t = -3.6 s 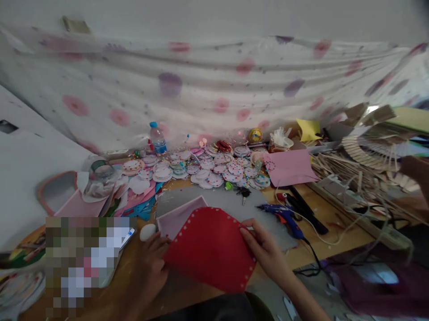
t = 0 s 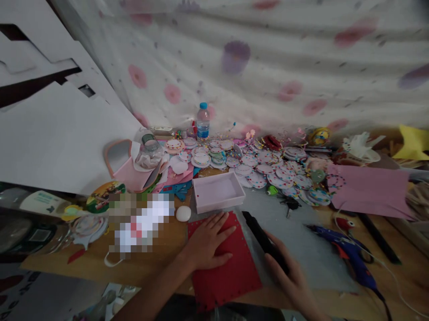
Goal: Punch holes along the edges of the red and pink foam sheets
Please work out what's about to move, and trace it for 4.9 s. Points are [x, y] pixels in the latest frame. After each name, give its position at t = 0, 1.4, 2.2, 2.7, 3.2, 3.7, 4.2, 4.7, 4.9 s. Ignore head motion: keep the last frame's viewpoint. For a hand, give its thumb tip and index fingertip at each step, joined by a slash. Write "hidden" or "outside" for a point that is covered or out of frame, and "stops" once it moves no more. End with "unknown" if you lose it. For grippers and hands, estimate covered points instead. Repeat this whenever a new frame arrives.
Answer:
red foam sheet: [226, 263] [224, 256] [222, 255] [223, 254] [225, 253] [226, 257] [236, 287] [226, 296] [225, 296]
black utility knife: [265, 242] [248, 236] [246, 234] [263, 271] [282, 257] [299, 244] [332, 275] stops
left hand: [229, 256]/[236, 228] [233, 239]/[232, 209] [239, 236]/[232, 206] [236, 235]/[231, 206] [237, 236]/[233, 207] [234, 235]/[230, 214] [230, 255]/[219, 252] [222, 262]/[213, 260] [220, 261]/[213, 257]
right hand: [266, 255]/[264, 233] [253, 246]/[248, 222] [254, 251]/[245, 224] [283, 306]/[267, 264] unknown

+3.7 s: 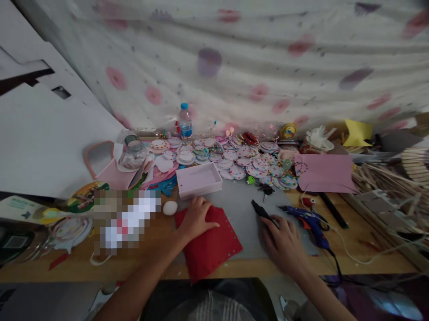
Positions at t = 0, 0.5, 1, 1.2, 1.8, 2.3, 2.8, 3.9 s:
red foam sheet: [210, 243] [216, 262] [208, 270] [207, 270] [206, 265] [210, 265] [203, 238] hidden
black utility knife: [267, 219] [276, 228] stops
small red foam offcut: hidden hidden hidden hidden hidden hidden [229, 223] [232, 200]
left hand: [218, 222]/[213, 204] [211, 236]/[202, 236] [203, 242]/[197, 243] [202, 242]/[197, 241] [202, 233]/[197, 233] [205, 228]/[201, 225] [227, 240]/[218, 210] unknown
right hand: [266, 231]/[260, 218] [226, 224]/[225, 233] [236, 227]/[232, 230] [225, 240]/[227, 245] [224, 238]/[225, 237] [227, 230]/[230, 238] [230, 222]/[232, 229] [230, 201]/[229, 203]

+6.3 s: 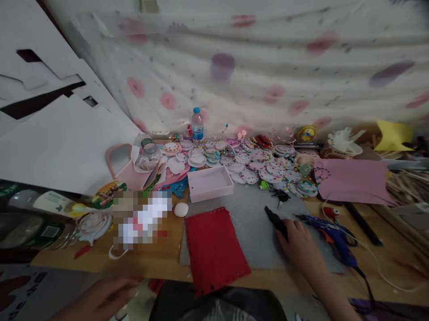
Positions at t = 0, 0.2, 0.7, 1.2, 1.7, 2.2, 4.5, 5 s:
red foam sheet: [215, 249] [215, 249] [218, 253] [216, 252] [215, 251] [220, 253] [220, 286] [216, 291]
black utility knife: [277, 224] [277, 218] [235, 220] [230, 215] [234, 227] [265, 216] [260, 217] [260, 217]
left hand: [154, 283]/[159, 282] [212, 246]/[219, 234] [227, 233]/[229, 209] [227, 232]/[229, 208] [226, 233]/[229, 208] [223, 213]/[224, 206] [209, 265]/[211, 267] [207, 263]/[209, 266]
right hand: [280, 228]/[283, 223] [280, 229]/[277, 222] [243, 234]/[238, 214] [243, 235]/[234, 214] [251, 257]/[237, 227] [270, 229]/[266, 211] unknown

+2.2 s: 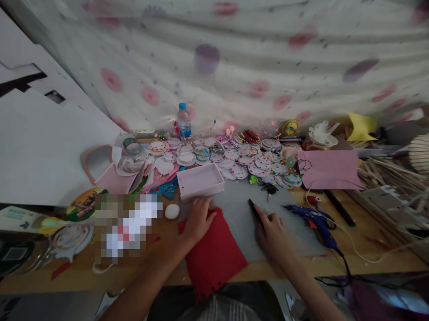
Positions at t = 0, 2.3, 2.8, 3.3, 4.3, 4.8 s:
red foam sheet: [213, 253] [214, 289] [211, 296] [213, 288] [229, 286] [219, 279]
small red hole punch: [314, 200] hidden hidden [318, 189] [222, 222] [217, 242]
left hand: [215, 212]/[215, 205] [202, 268]/[204, 270] [200, 267]/[202, 269] [189, 258]/[191, 253] [200, 244]/[198, 262] [204, 250]/[208, 262]

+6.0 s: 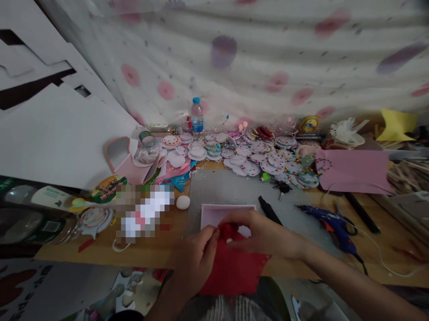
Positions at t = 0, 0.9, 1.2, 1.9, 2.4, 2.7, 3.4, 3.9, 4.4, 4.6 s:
red foam sheet: [235, 269] [237, 269] [237, 276] [231, 261] [229, 289] [231, 288] [220, 286] [217, 286] [219, 290] [219, 290]
small red hole punch: [228, 233] [223, 236] [221, 230] [237, 209] [228, 224] [229, 228] [217, 232] [218, 236] [226, 246] [225, 241]
left hand: [219, 233]/[222, 246] [228, 250]/[222, 221] [229, 244]/[225, 219] [210, 238]/[212, 237] [218, 241]/[212, 226] [229, 243]/[222, 217] [220, 239]/[216, 224] [222, 246]/[218, 227] [230, 257]/[225, 237] [231, 255]/[225, 235]
right hand: [231, 246]/[220, 237] [226, 245]/[222, 239] [227, 240]/[221, 234] [238, 198]/[224, 214] [236, 211]/[222, 215] [236, 216]/[225, 221] [228, 231]/[222, 229] [229, 238]/[227, 236] [234, 235]/[234, 243] [231, 237]/[235, 245]

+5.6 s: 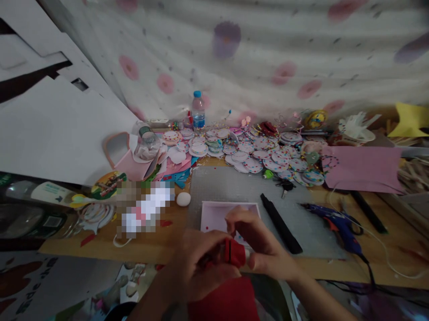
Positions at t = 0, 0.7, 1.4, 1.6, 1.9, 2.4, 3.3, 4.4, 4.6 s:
red foam sheet: [225, 301] [203, 298] [216, 290] [219, 290] [211, 289] [203, 287] [216, 284] [233, 271] [230, 270]
small red hole punch: [235, 253] [226, 258] [221, 240] [222, 236] [221, 237] [222, 240] [237, 222] [240, 233] [237, 232]
left hand: [240, 271]/[235, 252] [226, 266]/[227, 265] [221, 256]/[223, 233] [223, 251]/[223, 228] [223, 250]/[223, 233] [223, 248]/[223, 238] [228, 236]/[221, 213] [216, 238]/[217, 252] [219, 242]/[220, 254]
right hand: [255, 268]/[229, 234] [225, 268]/[217, 248] [231, 253]/[233, 240] [230, 248]/[230, 245] [232, 248]/[229, 245] [235, 247]/[233, 250] [240, 223]/[229, 215] [238, 251]/[231, 224] [241, 249]/[226, 225]

